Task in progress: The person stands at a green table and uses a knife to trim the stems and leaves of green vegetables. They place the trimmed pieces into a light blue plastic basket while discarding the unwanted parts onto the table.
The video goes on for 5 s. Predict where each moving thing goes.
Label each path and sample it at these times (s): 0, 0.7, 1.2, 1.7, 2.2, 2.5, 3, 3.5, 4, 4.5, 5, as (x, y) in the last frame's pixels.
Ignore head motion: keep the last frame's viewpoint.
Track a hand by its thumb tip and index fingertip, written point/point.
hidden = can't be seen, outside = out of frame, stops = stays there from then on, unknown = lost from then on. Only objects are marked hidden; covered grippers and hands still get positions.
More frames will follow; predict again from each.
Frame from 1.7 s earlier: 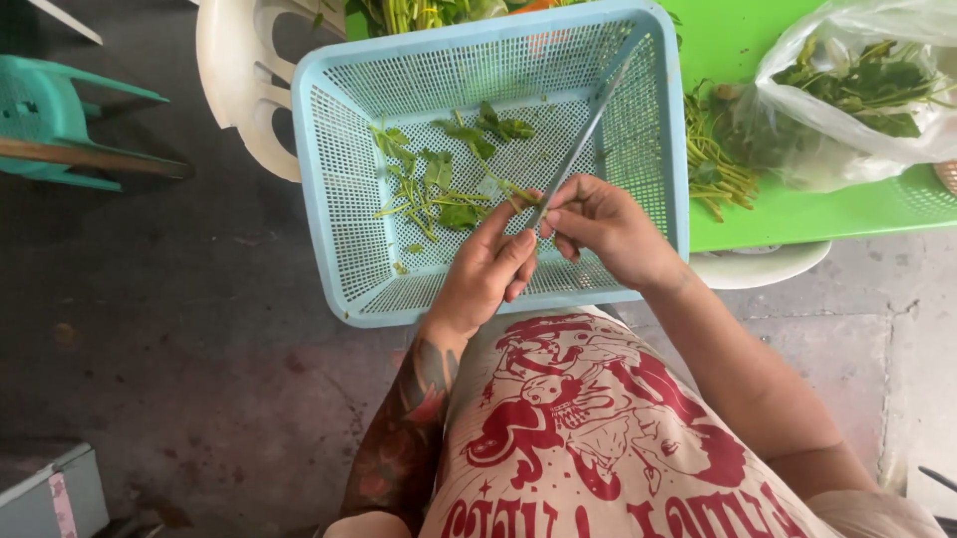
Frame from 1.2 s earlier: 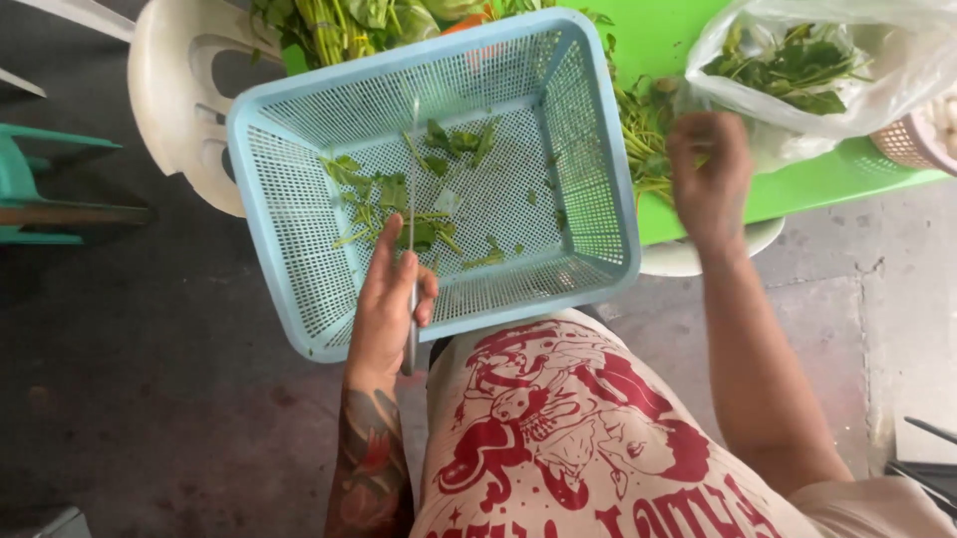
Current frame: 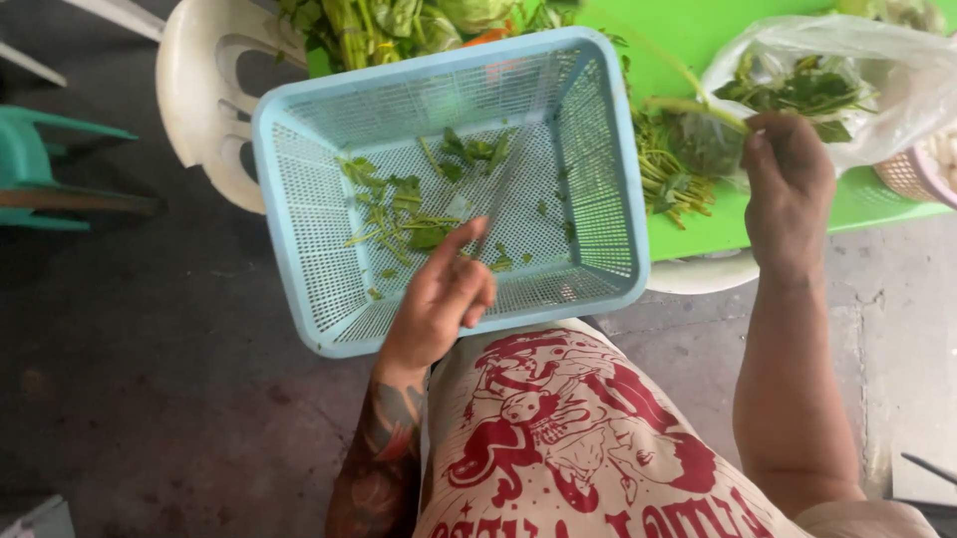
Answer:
kitchen knife: (484, 224) (479, 159) (462, 181) (518, 206) (500, 214) (505, 205) (468, 207) (482, 212) (501, 198) (474, 217) (502, 202)
leafy green stalk: (691, 99) (515, 206) (531, 205) (493, 205) (485, 219) (481, 216) (507, 229) (483, 221) (479, 215) (485, 216) (475, 221)
left hand: (474, 268)/(485, 221) (474, 214)/(457, 180) (445, 236)/(442, 212) (494, 265)/(496, 217) (490, 253)/(498, 211) (493, 243)/(491, 210) (462, 226)/(446, 205) (473, 247)/(481, 207) (493, 236)/(488, 220) (465, 242)/(467, 213) (488, 248)/(492, 221)
right hand: (751, 142)/(743, 133) (574, 228)/(568, 218) (594, 220)/(582, 207) (553, 235)/(539, 217) (539, 243)/(524, 230) (530, 244)/(516, 230) (537, 244)/(524, 226) (504, 226)/(502, 238) (501, 229)/(494, 233) (503, 228)/(499, 209) (493, 227)/(491, 237)

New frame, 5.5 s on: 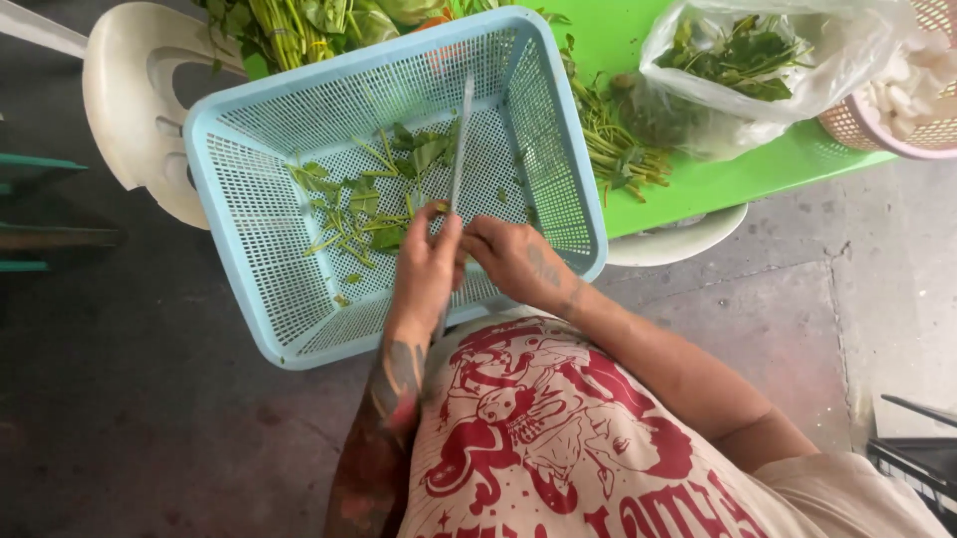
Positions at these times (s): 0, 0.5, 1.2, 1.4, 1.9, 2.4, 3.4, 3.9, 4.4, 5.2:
kitchen knife: (456, 187) (395, 208) (374, 213) (381, 208) (491, 160) (423, 129) (453, 167) (452, 196) (390, 160) (390, 193)
leafy green stalk: hidden hidden (609, 81) (655, 41) (585, 77) (482, 184) (439, 184) (454, 197) (454, 226) (437, 238)
left hand: (451, 220)/(449, 207) (396, 230)/(394, 216) (378, 244)/(379, 226) (384, 243)/(390, 224) (461, 240)/(459, 167) (418, 180)/(400, 145) (450, 208)/(437, 180) (430, 239)/(425, 203) (399, 196)/(384, 177) (396, 211)/(399, 193)
right hand: (468, 240)/(471, 242) (700, 98)/(696, 83) (641, 112)/(642, 108) (710, 87)/(703, 85) (672, 152)/(658, 136) (563, 235)/(556, 222) (498, 239)/(491, 227) (479, 220)/(478, 211) (464, 239)/(457, 236) (440, 236)/(435, 244)

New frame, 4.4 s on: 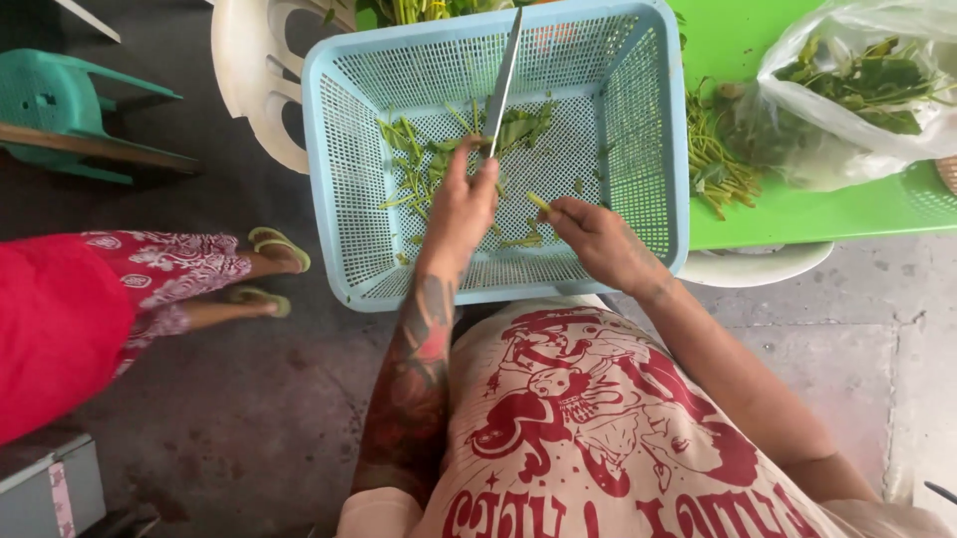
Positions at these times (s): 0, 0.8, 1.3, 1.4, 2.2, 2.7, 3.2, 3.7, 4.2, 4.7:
kitchen knife: (495, 127) (488, 160) (523, 160) (504, 182) (507, 184) (496, 180) (494, 178) (520, 147) (503, 118) (463, 185)
leafy green stalk: (541, 203) (523, 212) (551, 180) (612, 162) hidden hidden hidden hidden hidden hidden
bunch of green stalks: hidden hidden hidden hidden hidden (706, 113) (874, 39) (736, 64) (574, 158) (592, 142)
left hand: (499, 163)/(483, 144) (494, 176)/(493, 162) (507, 196)/(509, 163) (495, 202)/(498, 171) (499, 211)/(507, 196) (489, 210)/(494, 195) (493, 211)/(500, 199) (504, 205)/(524, 158) (489, 162)/(497, 108) (456, 215)/(465, 172)
right hand: (550, 218)/(540, 215) (528, 210)/(519, 218) (561, 194)/(555, 203) (623, 176)/(617, 173) (683, 166)/(690, 156) (716, 140)/(736, 122) (856, 76)/(862, 87) (771, 127)/(770, 133) (639, 201)/(633, 209) (621, 186)/(621, 200)

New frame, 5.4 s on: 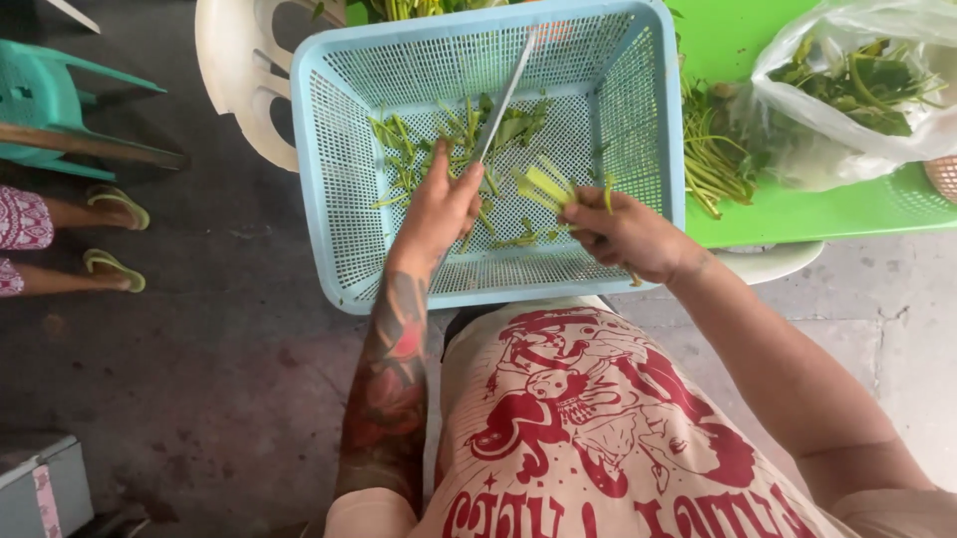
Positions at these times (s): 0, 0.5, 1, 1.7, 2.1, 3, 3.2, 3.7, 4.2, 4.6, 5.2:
kitchen knife: (481, 149) (549, 189) (533, 154) (498, 141) (467, 138) (556, 166) (569, 156) (486, 135) (488, 163) (496, 159) (656, 172)
bunch of green stalks: (556, 190) (532, 192) (531, 189) (525, 199) (518, 196) (524, 183) (536, 170) hidden hidden hidden hidden
left hand: (481, 165)/(463, 137) (513, 239)/(515, 192) (522, 191)/(517, 167) (519, 180)/(506, 178) (497, 165)/(482, 157) (536, 201)/(535, 177) (555, 189)/(553, 173) (486, 156)/(469, 146) (494, 193)/(465, 176) (501, 197)/(477, 178) (605, 229)/(620, 181)
right hand: (564, 211)/(567, 225) (537, 216)/(545, 240) (522, 212)/(530, 221) (522, 223)/(495, 185) (539, 210)/(534, 219) (541, 203)/(538, 222) (556, 188)/(544, 211) (728, 139)/(702, 138) (681, 182)/(703, 167) (709, 158)/(710, 154) (761, 168)/(731, 156)

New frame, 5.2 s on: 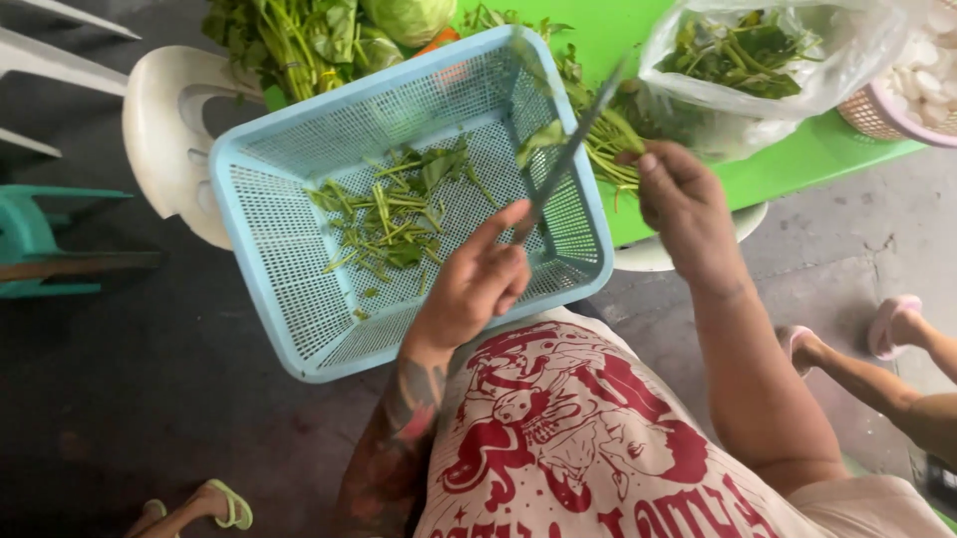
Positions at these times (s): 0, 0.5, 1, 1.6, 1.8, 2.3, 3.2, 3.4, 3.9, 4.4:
kitchen knife: (544, 191) (462, 169) (483, 220) (445, 216) (450, 221) (468, 215) (379, 221) (386, 220) (421, 215) (442, 212)
leafy green stalk: (586, 138) (500, 223) (466, 221) (456, 228) (458, 223) (452, 221) hidden hidden hidden hidden
leafy green stalk: hidden hidden hidden hidden hidden hidden hidden hidden (709, 26) (525, 172)
left hand: (509, 255)/(518, 205) (471, 207)/(446, 174) (469, 256)/(472, 219) (439, 238)/(456, 217) (443, 243)/(460, 215) (459, 245)/(465, 216) (381, 239)/(375, 228) (389, 240)/(385, 230) (417, 247)/(431, 217) (448, 208)/(461, 157)
right hand: (647, 163)/(620, 156) (529, 235)/(517, 234) (483, 231)/(480, 250) (474, 225)/(470, 247) (473, 224)/(470, 247) (467, 236)/(465, 244) (601, 173)/(604, 166) (608, 158)/(613, 152) (746, 90)/(738, 94) (625, 202)/(613, 194)

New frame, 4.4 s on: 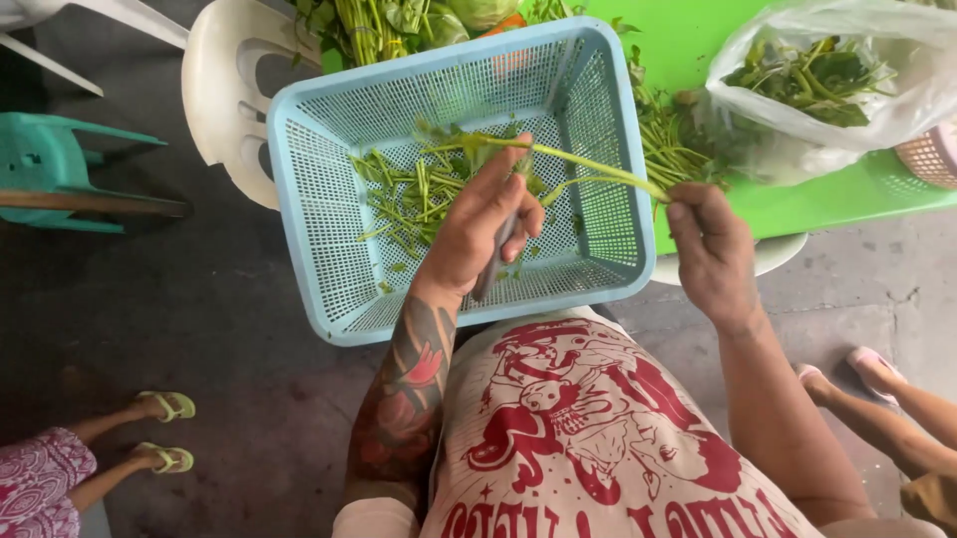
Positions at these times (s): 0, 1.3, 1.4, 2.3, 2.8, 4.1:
kitchen knife: (505, 187) (530, 197) (535, 196) (558, 163) (621, 190) (831, 16)
leafy green stalk: (583, 163) (534, 192) (536, 187) (566, 196) (562, 186) (916, 176)
left hand: (515, 183)/(530, 136) (517, 238)/(512, 205) (519, 246)/(508, 208) (524, 192)/(517, 175) (581, 214)/(579, 187) (839, 49)/(805, 46)
right hand: (681, 205)/(670, 196) (585, 218)/(564, 218) (585, 216)/(565, 215) (602, 239)/(590, 232) (590, 238)/(577, 229) (879, 233)/(870, 237)

